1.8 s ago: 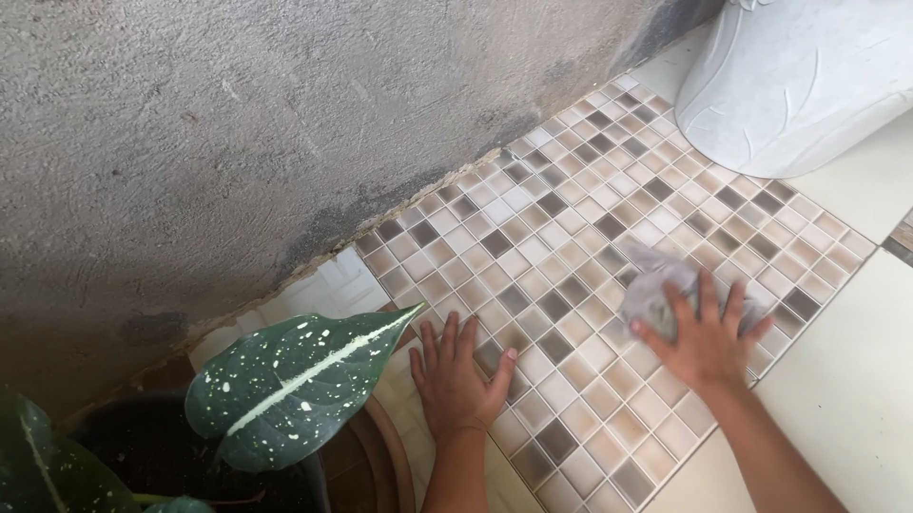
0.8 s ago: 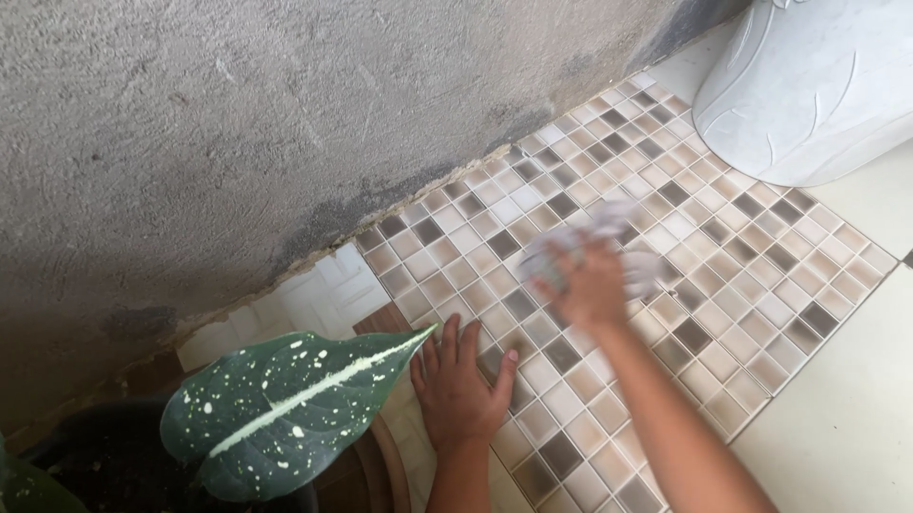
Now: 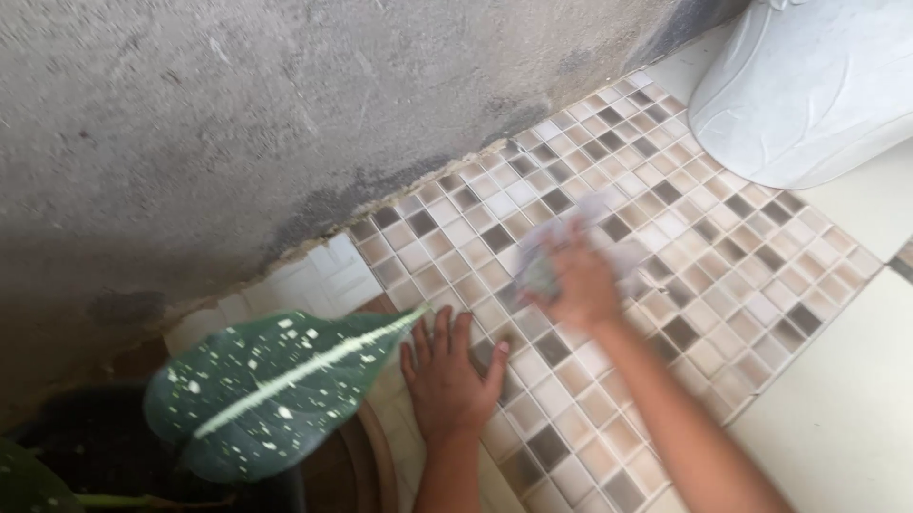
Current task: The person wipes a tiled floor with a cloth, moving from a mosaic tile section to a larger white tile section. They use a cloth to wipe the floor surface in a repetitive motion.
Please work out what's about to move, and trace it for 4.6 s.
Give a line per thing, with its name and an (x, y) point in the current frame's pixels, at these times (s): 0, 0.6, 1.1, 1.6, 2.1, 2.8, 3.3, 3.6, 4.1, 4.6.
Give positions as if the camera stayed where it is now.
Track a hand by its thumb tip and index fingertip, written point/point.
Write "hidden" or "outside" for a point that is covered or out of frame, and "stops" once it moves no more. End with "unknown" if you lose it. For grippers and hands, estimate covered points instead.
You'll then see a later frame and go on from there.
light purple-grey cloth: (573, 258) (696, 319) (699, 308) (586, 340) (600, 316) (540, 306) (619, 276) (586, 334) (559, 281) (649, 272)
right hand: (524, 296)/(548, 230) (629, 322)/(668, 289) (648, 334)/(683, 289) (552, 405)/(555, 343) (545, 355)/(567, 306) (505, 358)/(512, 309) (559, 276)/(587, 244) (557, 394)/(564, 340) (506, 314)/(523, 269) (592, 269)/(627, 238)

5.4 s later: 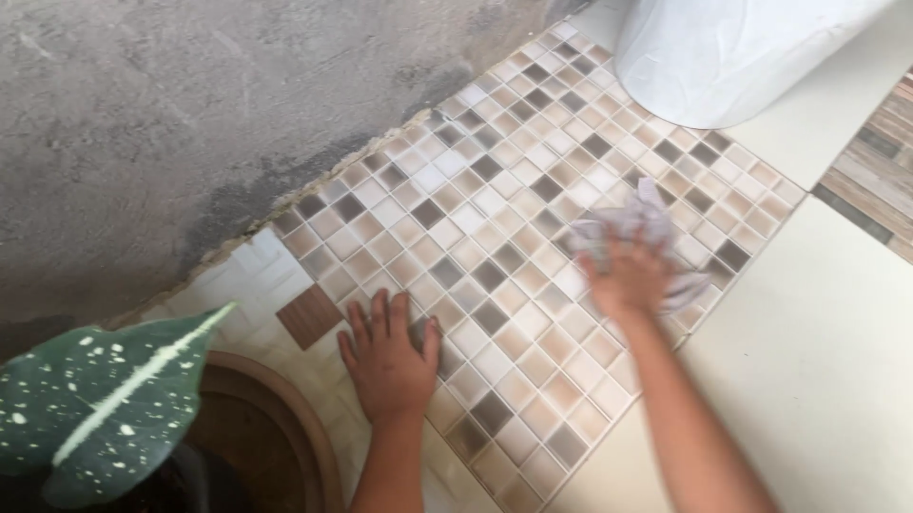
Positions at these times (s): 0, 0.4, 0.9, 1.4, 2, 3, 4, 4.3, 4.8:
light purple-grey cloth: (635, 245) (690, 315) outside (735, 292) outside outside outside outside (805, 350)
left hand: (431, 324)/(402, 298) (460, 323)/(422, 293) (723, 384)/(690, 323) (723, 392)/(686, 330) (726, 387)/(693, 324) (728, 382)/(693, 322) (719, 373)/(692, 322) stops
right hand: (580, 261)/(607, 225) (647, 357)/(663, 309) (859, 393)/(911, 374) (677, 300)/(697, 271) outside outside outside outside (748, 398)/(763, 348)

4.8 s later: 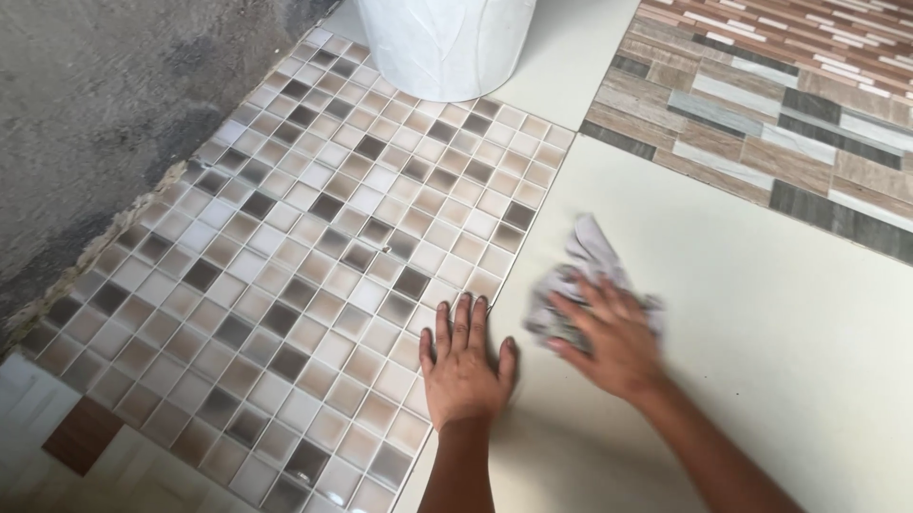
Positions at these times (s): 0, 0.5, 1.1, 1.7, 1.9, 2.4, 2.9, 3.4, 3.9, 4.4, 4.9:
light purple-grey cloth: (589, 288) (593, 206) (594, 182) (627, 243) (586, 231) (659, 247) (632, 301) (596, 293) (698, 321) (670, 310) (672, 283)
left hand: (507, 340)/(478, 296) (507, 343)/(480, 298) (504, 340)/(477, 296) (505, 341)/(476, 298) (504, 342)/(475, 299) (502, 342)/(473, 300) (505, 340)/(476, 297) (543, 394)/(489, 303) (542, 392)/(488, 302) (545, 385)/(489, 301) (547, 378)/(489, 304)
right hand: (558, 348)/(559, 297) (537, 221)/(552, 186) (531, 189)/(555, 155) (572, 263)/(595, 227) (524, 247)/(549, 211) (600, 254)/(633, 221) (595, 351)/(608, 301) (534, 314)/(556, 273) (644, 356)/(664, 312) (597, 331)/(628, 287) (632, 312)/(672, 273)

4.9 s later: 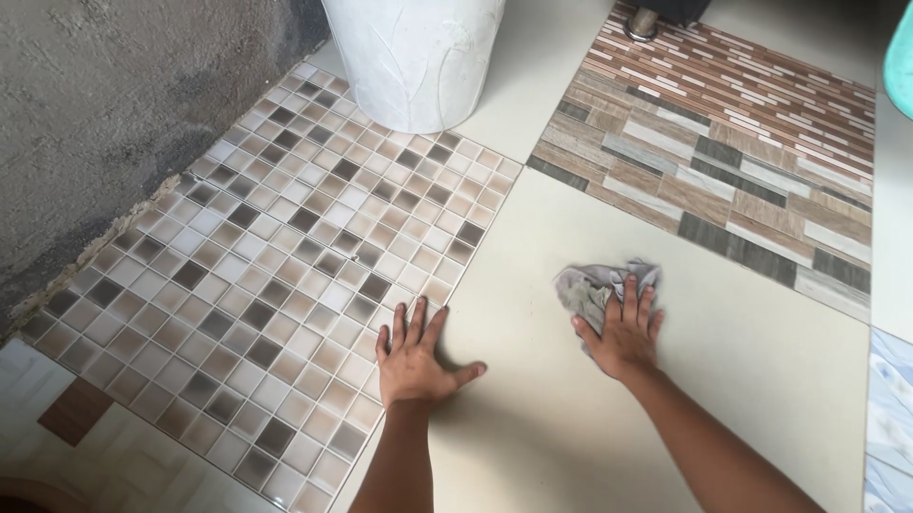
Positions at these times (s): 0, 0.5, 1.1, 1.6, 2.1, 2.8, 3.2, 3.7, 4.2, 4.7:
light purple-grey cloth: (606, 295) (542, 338) (546, 338) (627, 295) (627, 271) (577, 257) (464, 361) (419, 511) outside outside
left hand: (487, 371)/(441, 307) (483, 364)/(440, 311) (486, 364)/(439, 315) (491, 390)/(425, 341) (521, 421)/(455, 369) (507, 412)/(446, 369) (530, 428)/(475, 372) outside/(436, 490) outside outside
right hand: (572, 320)/(607, 287) (557, 422)/(535, 374) (544, 400)/(533, 354) (592, 330)/(603, 295) (590, 299)/(614, 254) (552, 291)/(560, 244) (459, 392)/(446, 342) (509, 460)/(502, 414) (467, 511)/(463, 455) outside

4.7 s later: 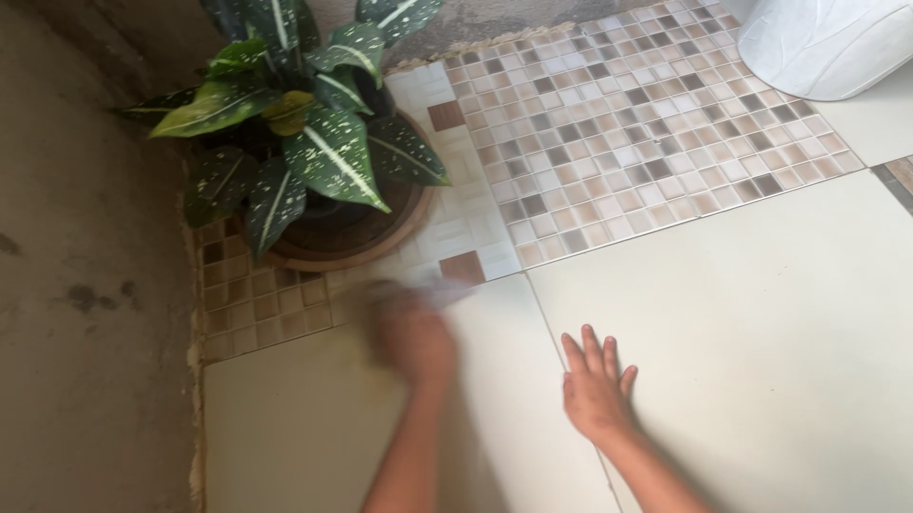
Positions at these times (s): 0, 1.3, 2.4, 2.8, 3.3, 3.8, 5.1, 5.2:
light purple-grey cloth: (404, 313) (352, 300) (441, 295) (537, 276) (497, 217) (411, 274) (653, 388) (646, 375)
left hand: (429, 309)/(412, 291) (384, 289)/(360, 274) (454, 301)/(469, 289) (542, 306)/(564, 291) (521, 232)/(525, 208) (426, 292)/(434, 270) (612, 406)/(617, 345) (609, 405)/(617, 349)
right hand: (563, 377)/(567, 335) (530, 405)/(569, 327) (530, 411)/(565, 330) (532, 410)/(571, 328) (533, 413)/(571, 327) (531, 415)/(573, 329) (573, 389)/(601, 356) (573, 382)/(595, 344)

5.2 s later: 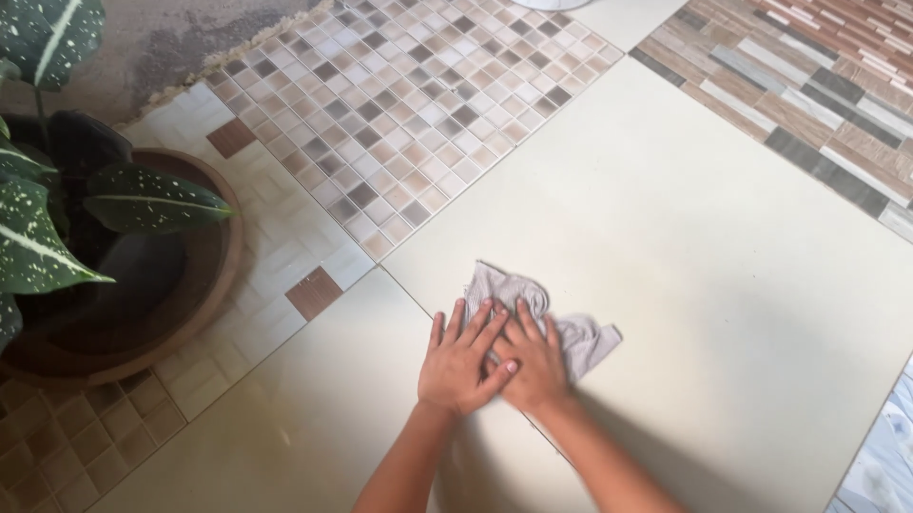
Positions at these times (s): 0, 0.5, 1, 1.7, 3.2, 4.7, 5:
light purple-grey cloth: (536, 322) (842, 379) (664, 270) (731, 307) (761, 353) (608, 254) (554, 320)
left hand: (515, 368)/(501, 311) (517, 371)/(507, 321) (511, 359)/(501, 309) (502, 345)/(491, 303) (480, 333)/(476, 297) (482, 325)/(459, 290) (483, 324)/(460, 291)
right hand: (480, 360)/(485, 315) (780, 348)/(830, 326) (597, 277)/(621, 237) (667, 289)/(712, 264) (711, 350)/(731, 324) (582, 272)/(590, 242) (560, 362)/(554, 312)

